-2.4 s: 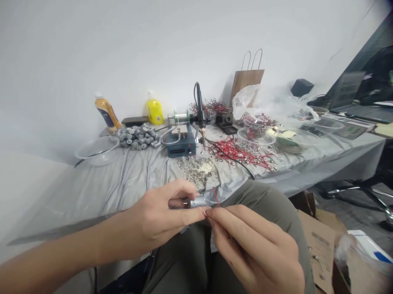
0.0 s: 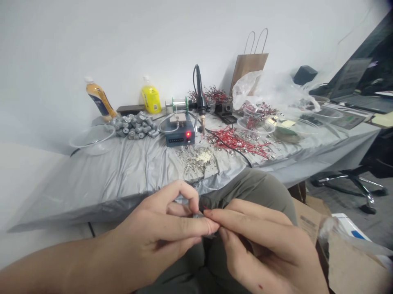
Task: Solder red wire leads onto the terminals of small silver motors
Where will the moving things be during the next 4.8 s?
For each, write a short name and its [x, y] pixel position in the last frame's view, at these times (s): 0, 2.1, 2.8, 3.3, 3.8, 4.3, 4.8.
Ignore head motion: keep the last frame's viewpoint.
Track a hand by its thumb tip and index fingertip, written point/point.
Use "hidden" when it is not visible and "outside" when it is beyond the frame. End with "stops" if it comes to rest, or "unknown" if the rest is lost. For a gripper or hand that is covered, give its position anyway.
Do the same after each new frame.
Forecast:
small silver motor: [196, 216] [190, 158] [200, 147] [199, 141] stops
short red wire lead: hidden [325, 67] [236, 129] [230, 133] [226, 134] [223, 133] [221, 137]
left hand: [196, 233]/[220, 246] [192, 158]/[190, 156] [200, 142]/[199, 142] [197, 137]/[198, 137] stops
right hand: [222, 224]/[202, 234] [363, 61]/[342, 57] [242, 131]/[235, 125] [232, 136]/[228, 143] [232, 137]/[227, 141] [230, 137]/[224, 140] [227, 140]/[223, 143]

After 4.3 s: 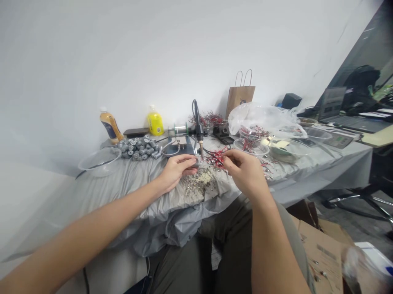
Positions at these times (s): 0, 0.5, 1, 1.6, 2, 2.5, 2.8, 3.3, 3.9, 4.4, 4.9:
short red wire lead: [220, 156] [218, 160] [216, 157] [211, 157] stops
right hand: [226, 160]/[221, 162] [224, 163]/[220, 165] [221, 160]/[219, 162] [217, 161]/[214, 164] stops

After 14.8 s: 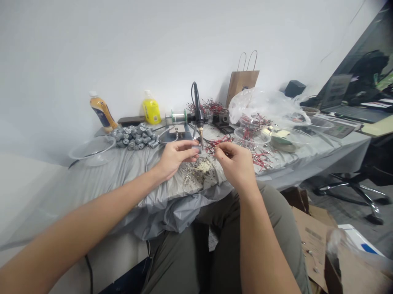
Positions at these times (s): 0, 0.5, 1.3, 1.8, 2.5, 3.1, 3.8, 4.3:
short red wire lead: [212, 146] [212, 146] [211, 150] [222, 147] [217, 143] stops
left hand: [199, 149]/[197, 145] [199, 149]/[198, 146] [199, 154]/[197, 153] [195, 149]/[193, 146] [201, 148]/[199, 146] stops
right hand: [217, 150]/[214, 155] [217, 149]/[216, 156] [216, 154]/[214, 160] [226, 149]/[224, 156] [222, 147]/[219, 152] stops

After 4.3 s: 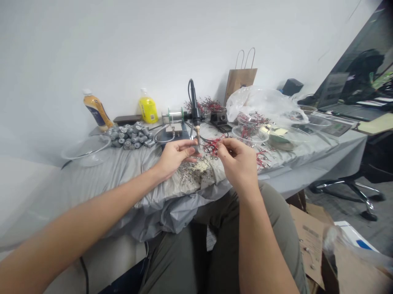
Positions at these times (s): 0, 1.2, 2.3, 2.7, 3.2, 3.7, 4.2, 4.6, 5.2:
short red wire lead: [214, 142] [209, 145] [208, 145] [208, 145] [213, 143] [249, 130] [229, 134] [246, 122] [253, 120]
right hand: [220, 146]/[217, 151] [215, 149]/[213, 153] [215, 150]/[212, 153] [216, 149]/[213, 153] [220, 146]/[217, 151] [254, 134]/[250, 138] [229, 134]/[235, 137] [242, 123]/[248, 127] [250, 121]/[255, 119]

